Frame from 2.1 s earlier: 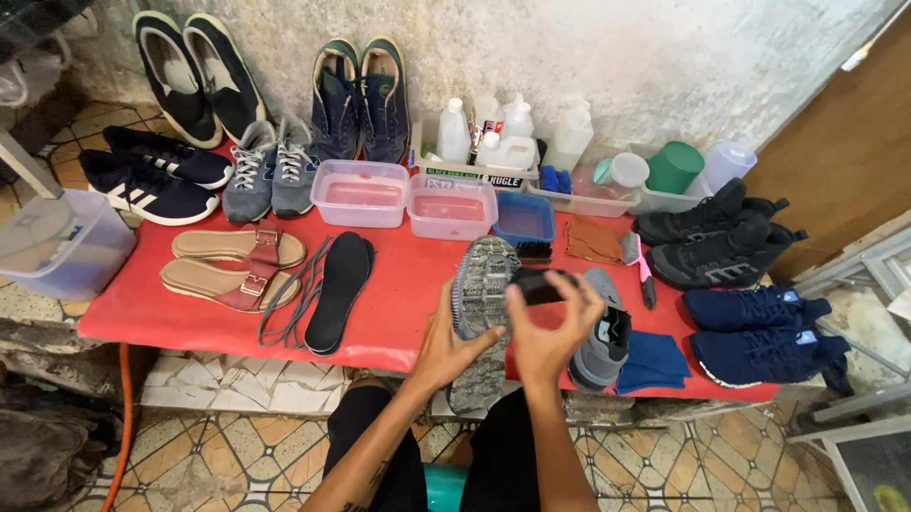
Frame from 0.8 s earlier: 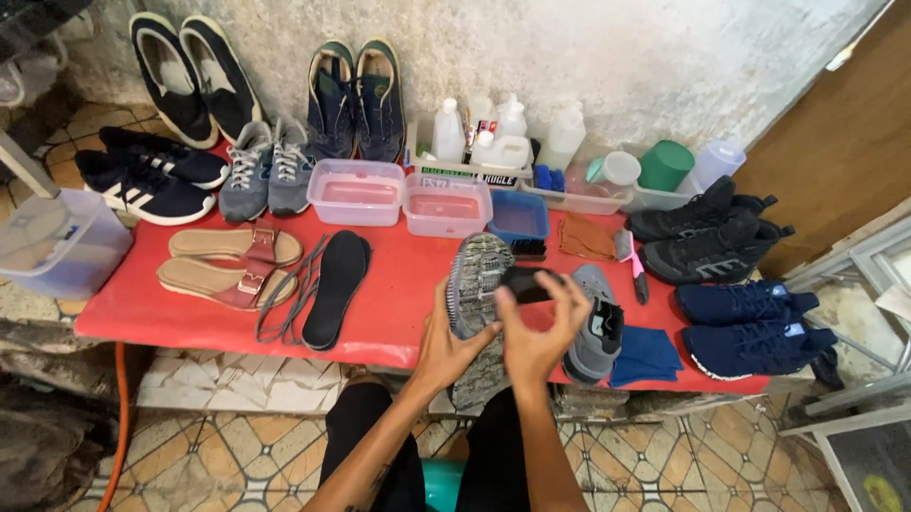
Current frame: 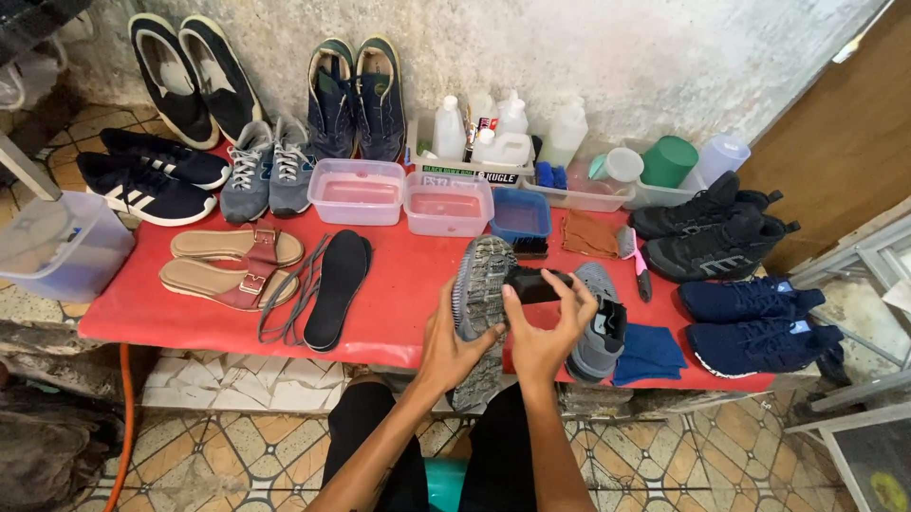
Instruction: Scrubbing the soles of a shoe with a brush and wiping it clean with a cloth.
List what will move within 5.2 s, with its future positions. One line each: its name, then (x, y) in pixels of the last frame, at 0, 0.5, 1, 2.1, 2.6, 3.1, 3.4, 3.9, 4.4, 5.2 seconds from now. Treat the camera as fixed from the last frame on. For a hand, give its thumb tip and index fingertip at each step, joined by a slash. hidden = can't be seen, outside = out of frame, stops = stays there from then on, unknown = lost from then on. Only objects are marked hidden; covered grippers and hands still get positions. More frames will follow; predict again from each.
black scrubbing brush: (537, 286) (501, 296) (521, 289) (527, 290) (503, 297) (492, 301) (499, 301) (497, 301) (524, 294) (502, 300)
right hand: (505, 287)/(542, 271) (468, 308)/(505, 280) (496, 296)/(529, 275) (496, 294)/(532, 274) (474, 306)/(509, 283) (462, 316)/(497, 287) (467, 307)/(501, 284) (468, 313)/(503, 290) (494, 294)/(530, 277) (472, 315)/(509, 291)

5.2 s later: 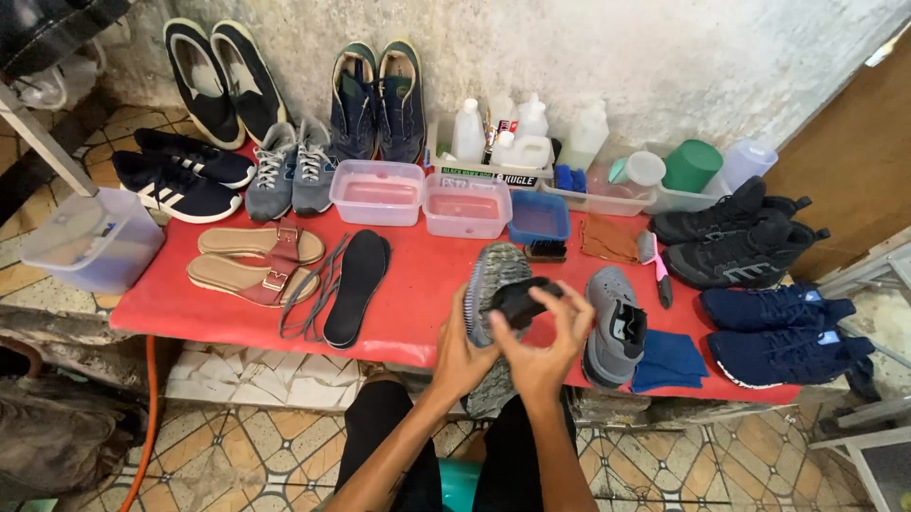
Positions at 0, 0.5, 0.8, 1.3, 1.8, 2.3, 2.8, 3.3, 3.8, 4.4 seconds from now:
gray sneaker with mottled treaded sole: (491, 326) (492, 325) (495, 321) (490, 309) (482, 301) (483, 310) (475, 309) (480, 309) (485, 301) (463, 311)
black scrubbing brush: (524, 299) (546, 287) (546, 294) (521, 292) (526, 281) (542, 274) (513, 286) (527, 288) (520, 294) (526, 300)
left hand: (521, 334)/(482, 274) (519, 336)/(480, 281) (516, 333)/(486, 277) (510, 322)/(484, 270) (504, 313)/(471, 247) (507, 323)/(477, 254) (499, 320)/(469, 253) (495, 319)/(470, 266) (494, 340)/(460, 271) (463, 346)/(469, 276)
right hand: (493, 312)/(531, 290) (519, 285)/(556, 272) (518, 296)/(552, 281) (494, 298)/(524, 275) (499, 286)/(529, 264) (512, 276)/(546, 257) (485, 297)/(516, 271) (509, 286)/(531, 275) (492, 295)/(523, 282) (503, 320)/(531, 279)

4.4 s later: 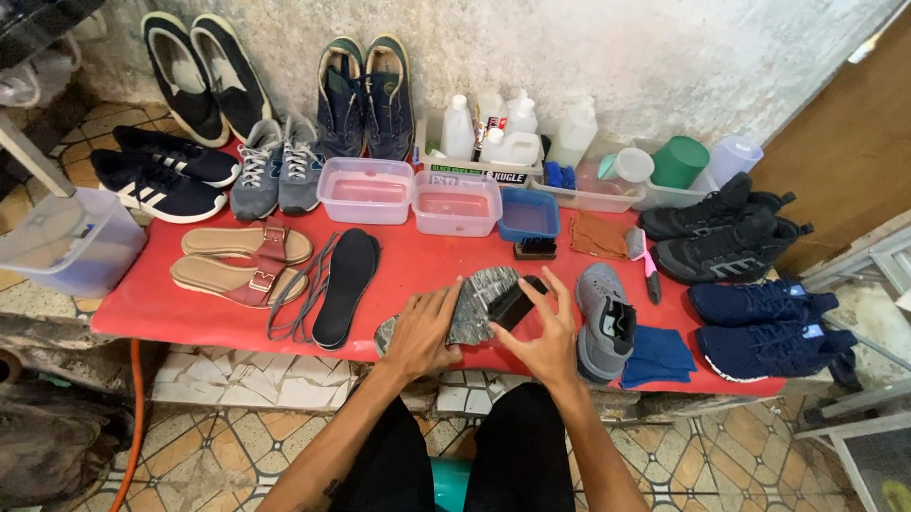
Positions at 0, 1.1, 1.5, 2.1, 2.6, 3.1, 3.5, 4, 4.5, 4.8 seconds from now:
gray sneaker with mottled treaded sole: (453, 313) (434, 300) (434, 289) (436, 287) (436, 294) (436, 294) (436, 293) (438, 308) stops
black scrubbing brush: (515, 302) (493, 313) (508, 279) (493, 323) (500, 295) (497, 304) (499, 295) (484, 327) (490, 313) (475, 335)
left hand: (453, 348)/(458, 277) (431, 313)/(456, 271) (427, 312)/(460, 264) (428, 314)/(461, 264) (430, 315)/(463, 269) (430, 321)/(463, 270) (431, 318)/(463, 268) (425, 331)/(456, 290) (430, 325)/(457, 290) (436, 312)/(458, 291)
right hand: (493, 322)/(519, 280) (481, 344)/(492, 296) (490, 315)/(499, 269) (487, 353)/(478, 313) (490, 327)/(493, 277) (487, 339)/(487, 288) (487, 324)/(493, 275) (480, 357)/(474, 312) (482, 340)/(487, 296) (471, 364)/(467, 320)

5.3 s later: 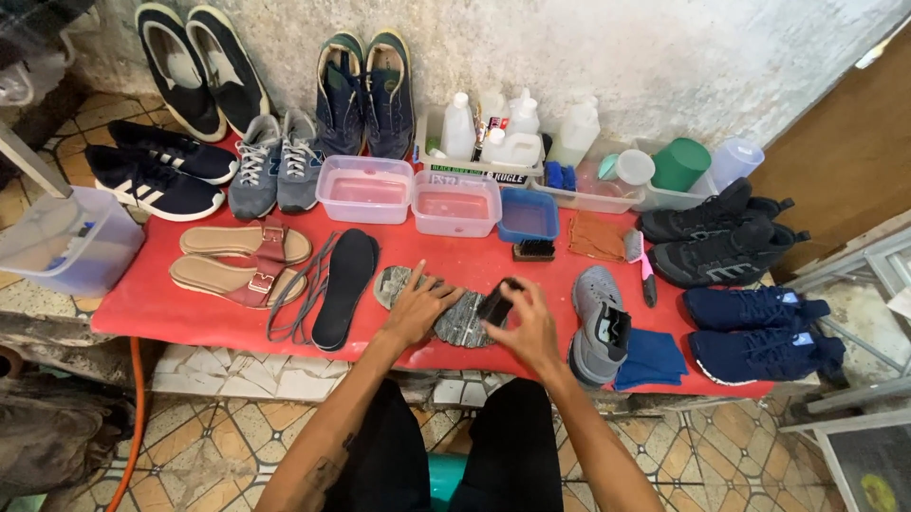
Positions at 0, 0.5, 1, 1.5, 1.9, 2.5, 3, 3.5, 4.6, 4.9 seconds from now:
black scrubbing brush: (497, 303) (490, 308) (490, 304) (496, 301) (497, 295) (471, 341) (473, 350) (479, 336) (487, 320) (486, 317)
left hand: (433, 311)/(458, 292) (433, 316)/(458, 290) (431, 324)/(456, 290) stops
right hand: (484, 325)/(500, 287) (475, 328)/(489, 291) (474, 325)/(487, 287) (481, 322)/(500, 284) (482, 317)/(500, 280) (457, 370)/(460, 325) (461, 378)/(459, 339) (470, 367)/(471, 323) (473, 345)/(483, 301) (478, 347)/(477, 302)

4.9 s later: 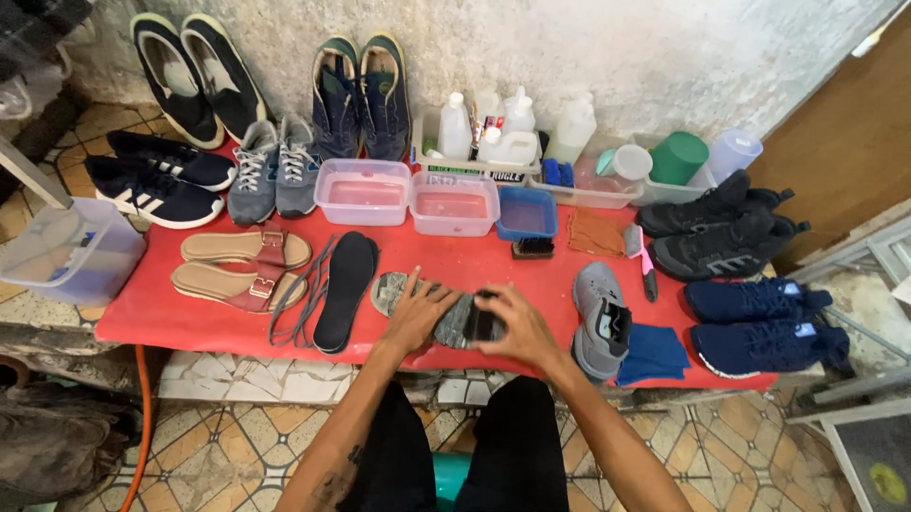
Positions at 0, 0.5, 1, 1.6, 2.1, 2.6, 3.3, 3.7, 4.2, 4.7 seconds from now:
black scrubbing brush: (484, 317) (481, 335) (488, 320) (476, 360) (487, 317) (492, 309) (488, 312) (499, 318) (535, 283) (536, 288)
left hand: (427, 328)/(455, 294) (431, 337)/(457, 294) (431, 335)/(456, 293) (430, 333)/(455, 295) (430, 339)/(455, 295) (430, 324)/(458, 295) (429, 331)/(459, 294) (429, 328)/(458, 289) (441, 339)/(457, 289) (441, 342)/(457, 286)
right hand: (476, 347)/(474, 303) (470, 366)/(479, 322) (480, 353)/(480, 306) (467, 389)/(465, 347) (474, 344)/(480, 301) (476, 326)/(493, 291) (470, 326)/(491, 292) (484, 344)/(505, 309) (517, 294)/(549, 274) (647, 319)/(645, 319)

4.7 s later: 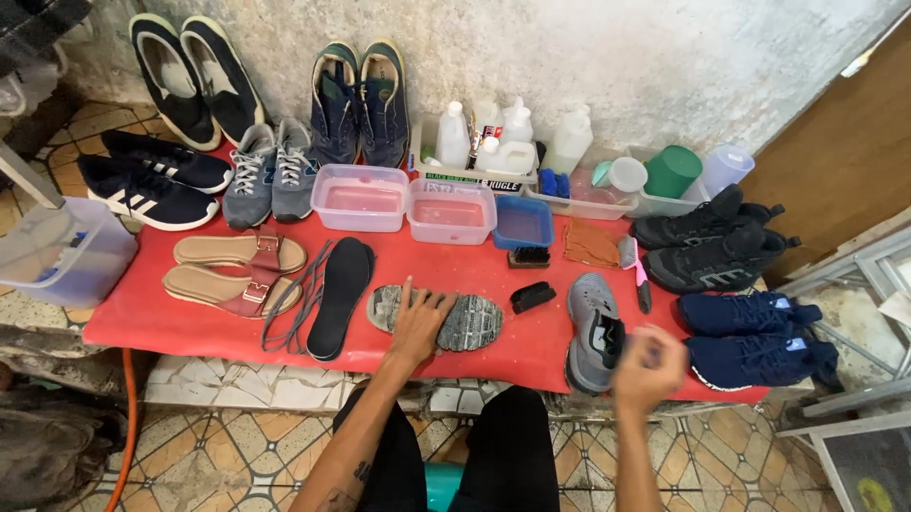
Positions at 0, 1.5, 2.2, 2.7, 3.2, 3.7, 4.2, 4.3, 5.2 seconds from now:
blue cloth: (651, 357) (542, 351) (485, 345) (507, 339) (480, 312) (480, 335) (480, 376) (493, 345) (464, 358)
right hand: (643, 330)/(642, 330) (547, 318)/(553, 327) (475, 368)/(468, 327) (520, 331)/(513, 335) (479, 331)/(483, 306) (482, 353)/(482, 334) (483, 348)/(485, 361) (486, 327)/(489, 341) (464, 374)/(463, 352)

